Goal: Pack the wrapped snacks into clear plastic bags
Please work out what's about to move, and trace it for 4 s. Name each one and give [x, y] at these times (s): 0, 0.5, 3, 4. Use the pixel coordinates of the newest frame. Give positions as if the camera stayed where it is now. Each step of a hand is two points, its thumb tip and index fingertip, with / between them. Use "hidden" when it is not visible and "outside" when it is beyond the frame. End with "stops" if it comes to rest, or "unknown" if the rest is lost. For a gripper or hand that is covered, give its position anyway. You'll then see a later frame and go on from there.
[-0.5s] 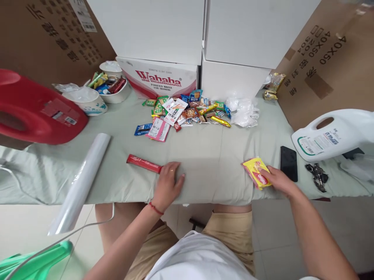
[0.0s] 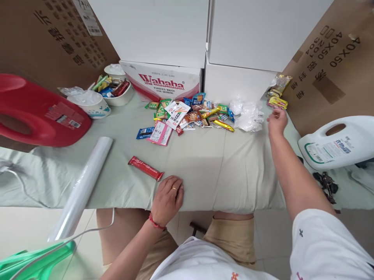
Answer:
clear plastic bag: hidden [253, 128] [222, 181] [220, 175]
white plastic bowl: [119, 95] [119, 95] [120, 90] [164, 103]
bunch of assorted wrapped snacks: [111, 86] [111, 86] [109, 85] [152, 95]
left hand: [182, 186]/[186, 181] [185, 187]/[188, 185] [125, 103]/[120, 97] [157, 112]/[154, 110]

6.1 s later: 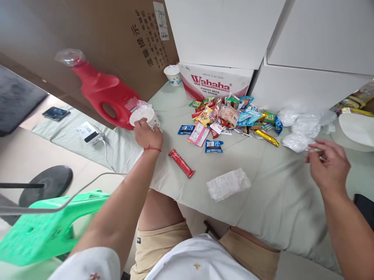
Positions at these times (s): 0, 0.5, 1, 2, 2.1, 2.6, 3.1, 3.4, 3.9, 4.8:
clear plastic bag: [228, 184] [228, 184] [228, 184] [228, 184] [228, 184] [228, 184] [231, 187] [237, 188] [231, 179] [238, 193]
white paper cup with teal print: [145, 118] [188, 133] [238, 187] [246, 172] [248, 174] [275, 211] [274, 194] outside outside outside
wad of clear plastic bags: [140, 111] [186, 132] [235, 184] [357, 126] [339, 114] [306, 124] stops
left hand: [155, 128]/[152, 121] [186, 150]/[191, 148] [227, 199]/[233, 197] [224, 182]/[235, 181] [225, 184]/[235, 185] [246, 211]/[260, 214] [220, 187]/[219, 174] [219, 190]/[218, 175] [220, 188]/[221, 190] [221, 183]/[216, 184]
right hand: [310, 150]/[310, 144] [293, 188]/[289, 181] [232, 188]/[231, 170] [335, 132]/[361, 125] [320, 124]/[356, 112] [287, 223]/[272, 217] [293, 223]/[273, 216] outside [268, 204]/[262, 203] [266, 197]/[265, 194]

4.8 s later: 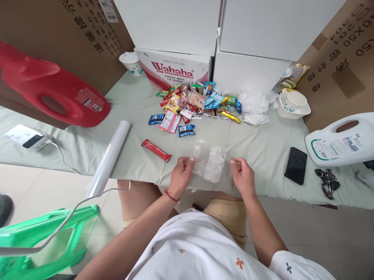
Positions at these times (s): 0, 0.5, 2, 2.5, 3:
clear plastic bag: [209, 163] [208, 164] [223, 169] [207, 160] [205, 163]
left hand: [194, 157]/[191, 161] [188, 151]/[188, 156] [179, 158]/[186, 162] [186, 137]/[187, 144] [164, 178]/[163, 174]
right hand: [230, 161]/[232, 161] [240, 158]/[240, 161] [197, 163]/[191, 165] [224, 168]/[215, 168] [247, 185]/[239, 178]

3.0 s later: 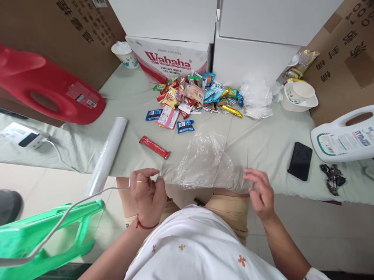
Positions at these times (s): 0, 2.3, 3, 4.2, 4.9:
clear plastic bag: [203, 162] [217, 160] [209, 168] [217, 167] [209, 166]
red snack stick packet: [155, 147] [150, 136] [210, 153] stops
red-brown snack bar: hidden hidden [184, 96] [217, 150] [212, 152]
left hand: [162, 177]/[161, 173] [193, 153]/[194, 141] stops
right hand: [249, 183]/[240, 175] [158, 142]/[156, 137] [177, 96]/[179, 104] [229, 153]/[234, 154] [186, 104]/[194, 105]

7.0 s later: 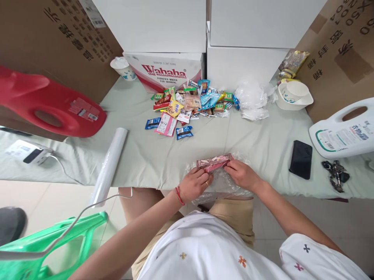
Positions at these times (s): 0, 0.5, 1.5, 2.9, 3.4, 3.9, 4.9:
clear plastic bag: [216, 171] [221, 172] [208, 163] [217, 158] [213, 151] [208, 154] [212, 172]
left hand: [209, 180]/[212, 180] [206, 181]/[209, 181] [196, 160]/[194, 159] [207, 159]/[200, 150] [211, 162]/[209, 160] unknown
right hand: [229, 169]/[223, 172] [231, 194]/[224, 191] [216, 151]/[214, 154] [230, 151]/[233, 151] [216, 156]/[210, 152] [208, 171]/[203, 157] [217, 157]/[217, 166]

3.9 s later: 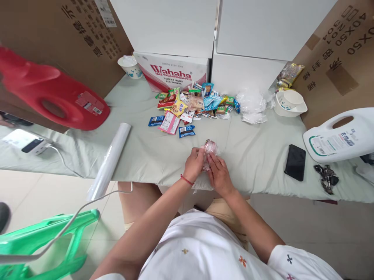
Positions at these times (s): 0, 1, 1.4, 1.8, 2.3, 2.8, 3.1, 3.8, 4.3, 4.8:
clear plastic bag: [210, 152] [213, 169] [211, 159] [208, 159] [225, 147] [232, 173] [243, 222] hidden hidden hidden
red snack stick packet: hidden [213, 169] [211, 159] [217, 155] stops
right hand: [209, 169]/[205, 155] [219, 155]/[217, 164] [220, 171]/[218, 163] [220, 170]/[224, 158] [233, 135]/[231, 139] [252, 174]/[245, 175] [241, 233]/[247, 196] unknown

